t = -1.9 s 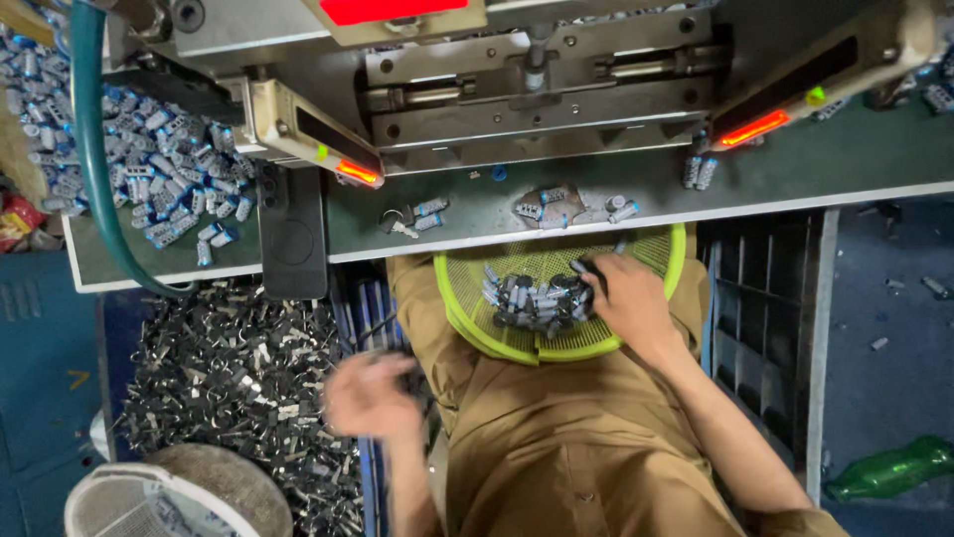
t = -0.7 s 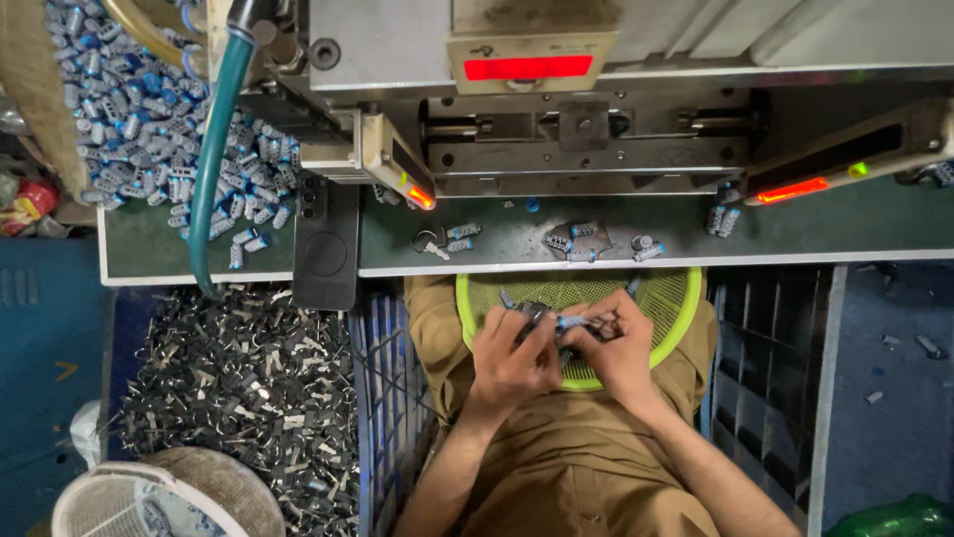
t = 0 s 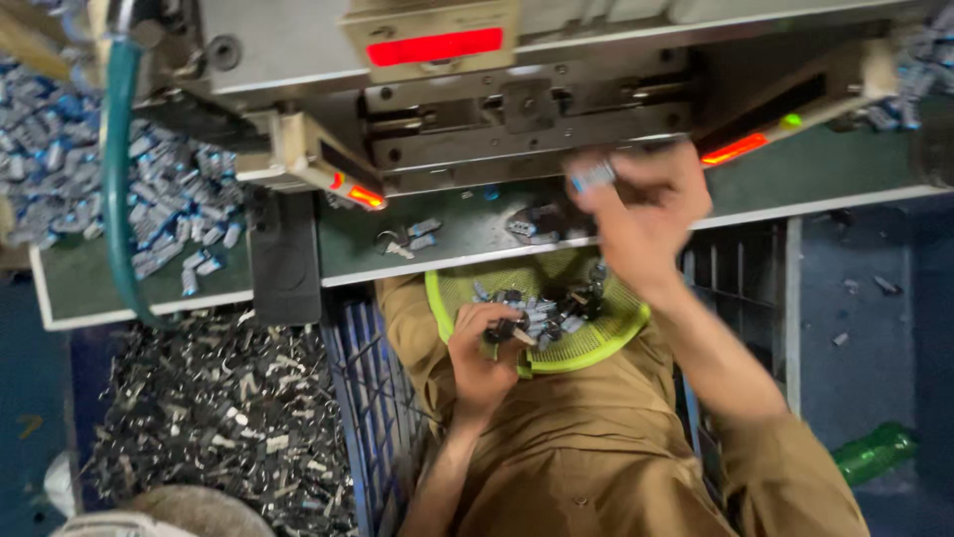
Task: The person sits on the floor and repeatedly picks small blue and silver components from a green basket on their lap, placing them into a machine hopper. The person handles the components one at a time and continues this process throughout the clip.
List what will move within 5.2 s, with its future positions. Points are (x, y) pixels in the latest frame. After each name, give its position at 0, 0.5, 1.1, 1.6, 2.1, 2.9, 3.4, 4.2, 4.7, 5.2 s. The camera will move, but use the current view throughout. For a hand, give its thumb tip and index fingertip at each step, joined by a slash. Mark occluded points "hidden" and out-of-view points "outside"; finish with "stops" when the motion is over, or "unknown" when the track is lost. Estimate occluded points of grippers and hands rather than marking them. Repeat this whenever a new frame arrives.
blue and silver lock cylinder: (592, 176) (522, 91) (525, 106) (525, 106) hidden hidden hidden hidden hidden hidden
blue and silver lock cylinder: hidden hidden hidden (525, 315) (544, 322) (586, 269) (523, 105) stops
blue and silver lock cylinder: hidden hidden hidden hidden hidden hidden hidden (610, 284) (590, 296) (572, 312)
bunch of black-headed keys: (504, 330) (502, 331) (480, 328) (497, 319) (525, 341) (222, 418) hidden hidden hidden hidden
bunch of black-headed keys: hidden hidden hidden hidden hidden hidden hidden (596, 280) (565, 301) (539, 319)
left hand: (515, 338)/(515, 313) (518, 338)/(503, 316) (503, 330)/(486, 316) (512, 326)/(493, 313) (524, 341)/(518, 327) (237, 429)/(253, 389) (361, 390)/(376, 380) (601, 291)/(602, 273) (586, 305)/(586, 285) (571, 312)/(560, 296)
right hand: (592, 191)/(628, 177) (561, 111)/(543, 101) (862, 141)/(858, 111) (617, 302)/(622, 275) (559, 320)/(556, 304) (583, 272)/(610, 258) (549, 109)/(539, 104) (851, 152)/(825, 129) (808, 133)/(803, 114) (589, 304)/(590, 291)

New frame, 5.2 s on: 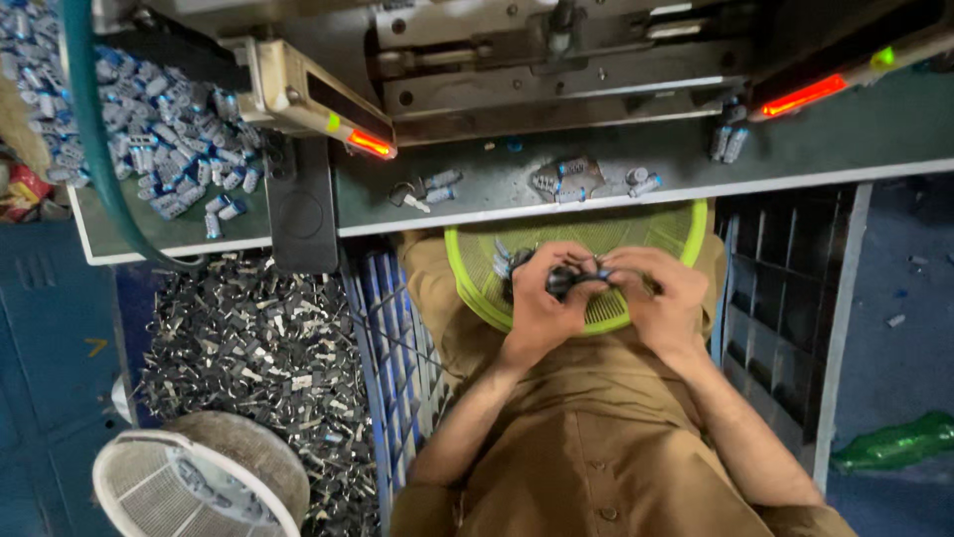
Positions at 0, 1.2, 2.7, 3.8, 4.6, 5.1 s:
blue and silver lock cylinder: (599, 274) (579, 45) (560, 32) hidden hidden hidden
blue and silver lock cylinder: hidden hidden hidden (552, 289) (611, 165) (541, 3)
bunch of black-headed keys: (562, 279) (519, 302) (520, 311) (523, 312) hidden hidden
left hand: (597, 274)/(587, 256) (515, 293)/(539, 308) (513, 291)/(523, 303) (512, 317)/(521, 302) (291, 342)/(314, 325) (489, 292)/(487, 283)
right hand: (618, 266)/(620, 252) (613, 61)/(600, 38) (772, 204)/(767, 183) (553, 294)/(564, 279) (610, 176)/(636, 148) (591, 32)/(559, 0)

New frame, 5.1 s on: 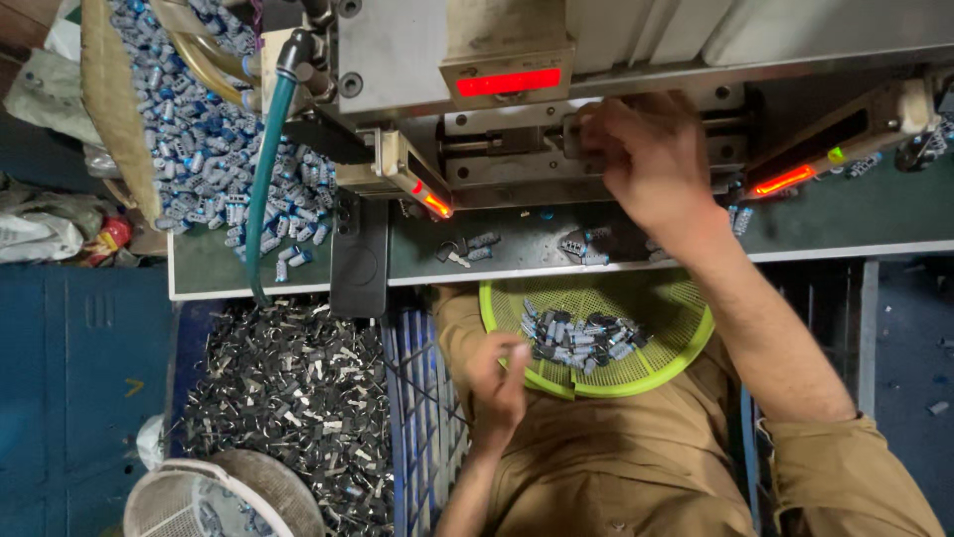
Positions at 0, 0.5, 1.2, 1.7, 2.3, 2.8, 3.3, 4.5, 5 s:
blue and silver lock cylinder: hidden hidden (568, 339) (591, 351) (594, 329) (620, 288) (571, 337) (586, 136) (586, 136)
left hand: (524, 350)/(522, 343) (574, 353)/(570, 328) (572, 346)/(577, 329) (577, 356)/(569, 330) (568, 353)/(564, 340) (453, 387)/(464, 373) (567, 342)/(564, 322) (555, 339)/(552, 325) (595, 326)/(588, 315)
right hand: (618, 148)/(594, 127) (903, 170)/(915, 139) (690, 315)/(687, 303) (601, 345)/(592, 334) (592, 333)/(613, 321) (613, 322)/(606, 269) (588, 339)/(574, 332) unknown

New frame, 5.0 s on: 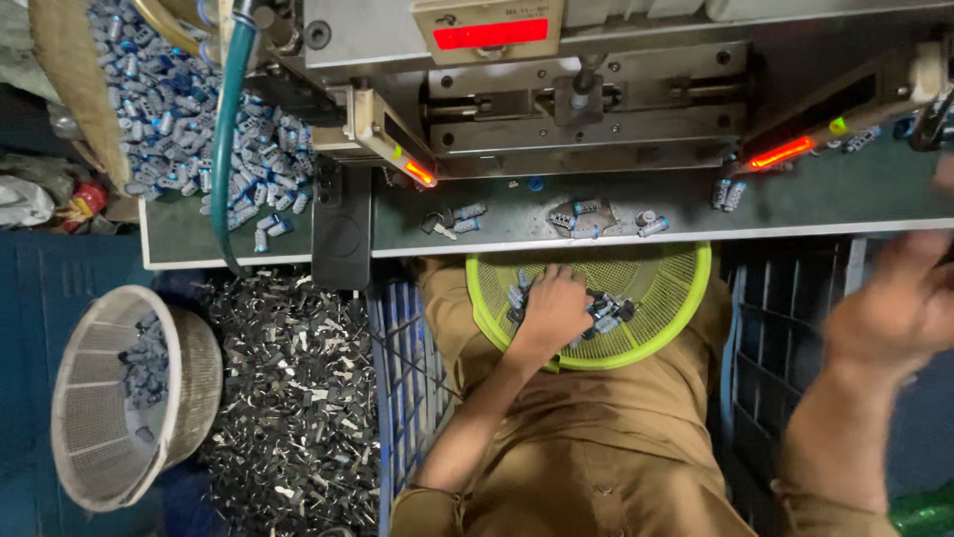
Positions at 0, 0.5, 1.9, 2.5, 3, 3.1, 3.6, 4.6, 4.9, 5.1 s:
blue and silver lock cylinder: hidden hidden (620, 261) (579, 104) (582, 100) (582, 100) (582, 100) hidden hidden hidden
blue and silver lock cylinder: hidden hidden hidden hidden hidden hidden hidden (569, 325) (618, 299) (627, 288)
bunch of black-headed keys: hidden hidden (540, 324) (542, 337) (541, 335) (537, 332) (539, 335) (547, 343) hidden hidden
left hand: (584, 301)/(577, 290) (571, 296)/(573, 288) (540, 314)/(550, 317) (538, 313)/(549, 337) (535, 312)/(543, 333) (536, 313)/(544, 331) (537, 315)/(547, 331) (544, 350)/(548, 332) (458, 364)/(450, 350) (310, 378)/(361, 403)
right hand: (810, 248)/(829, 208) (619, 313)/(601, 271) (618, 268)/(645, 250) (609, 122)/(586, 112) (854, 210)/(872, 190) (841, 210)/(855, 188) (811, 258)/(819, 233) (572, 336)/(584, 320) (613, 315)/(633, 293) (620, 308)/(640, 281)

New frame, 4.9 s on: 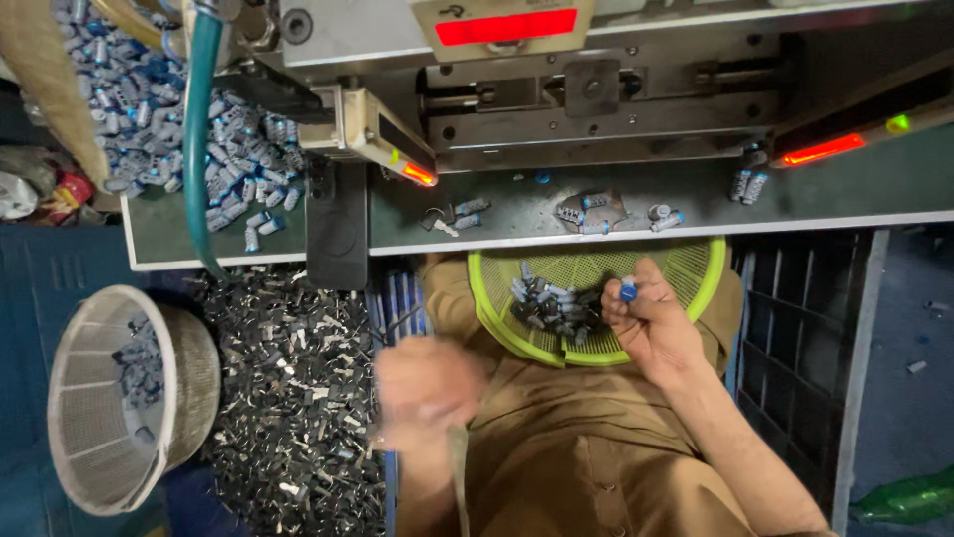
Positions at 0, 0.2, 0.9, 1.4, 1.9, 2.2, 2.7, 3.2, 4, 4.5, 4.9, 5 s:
blue and silver lock cylinder: (628, 289) (638, 279) (600, 88) (593, 89) (603, 84) (603, 84) (603, 84) (603, 84) hidden hidden hidden hidden
blue and silver lock cylinder: hidden hidden hidden hidden hidden (579, 308) hidden hidden (641, 265) (603, 85) (598, 80) (598, 80)
bunch of black-headed keys: hidden hidden hidden hidden (537, 306) (545, 315) (535, 323) (532, 317) (542, 329) (541, 328) (520, 317) (516, 314)
left hand: (468, 365)/(459, 350) (315, 384)/(369, 409) (545, 313)/(537, 303) (543, 318)/(537, 306) (548, 313)/(542, 297) (562, 330)/(557, 303) (554, 324)/(548, 311) (555, 314)/(546, 313) (563, 321)/(561, 318) (546, 311)/(553, 324) (533, 308)/(535, 322) (533, 307)/(533, 322)
right hand: (623, 307)/(644, 285) (631, 301)/(653, 273) (629, 82)/(621, 83) (630, 91)/(615, 100) (595, 241)/(606, 244) (596, 308)/(584, 293) (881, 219)/(895, 187) (916, 181)/(909, 165) (647, 266)/(665, 259) (621, 73)/(608, 77) (850, 213)/(857, 195) (905, 225)/(907, 212)

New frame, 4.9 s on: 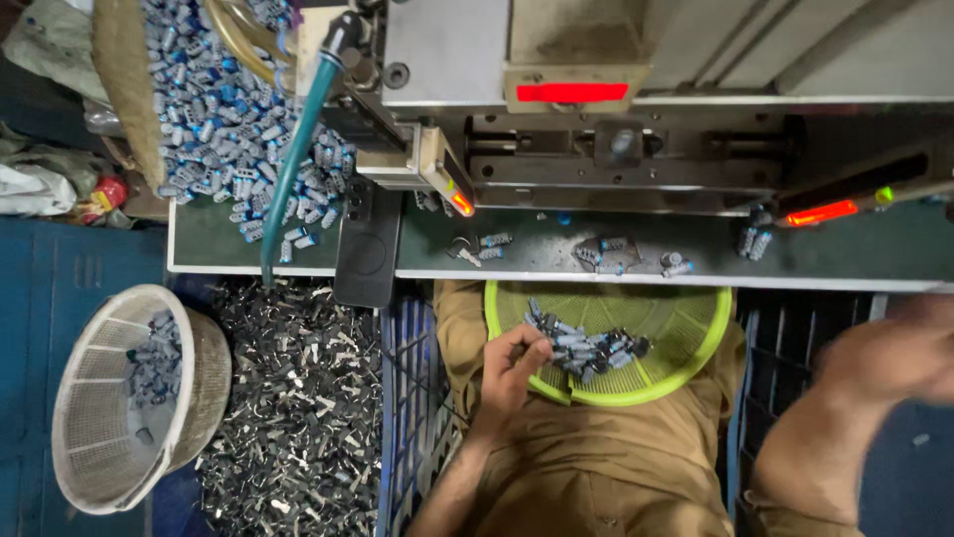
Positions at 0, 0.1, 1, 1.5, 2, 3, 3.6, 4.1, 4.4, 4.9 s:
blue and silver lock cylinder: hidden hidden (598, 350) (579, 347) (639, 283) (643, 138) (643, 138) (643, 138) (643, 138) hidden
bunch of black-headed keys: (531, 352) (527, 349) (570, 350) (554, 363) hidden hidden hidden hidden hidden hidden
left hand: (544, 344)/(546, 358) (545, 343)/(543, 358) (571, 365)/(556, 346) (559, 364)/(560, 354) (333, 381)/(368, 415) (598, 387)/(586, 368) (578, 372)/(582, 342) (569, 361)/(578, 350) (583, 359)/(590, 340) (585, 366)/(582, 351)
right hand: (848, 277)/(853, 261) (896, 292)/(897, 280) (587, 353)/(589, 334) (580, 353)/(585, 332) (644, 285)/(669, 273) outside outside (844, 343)/(852, 301) (623, 358)/(624, 338) (609, 356)/(612, 342)

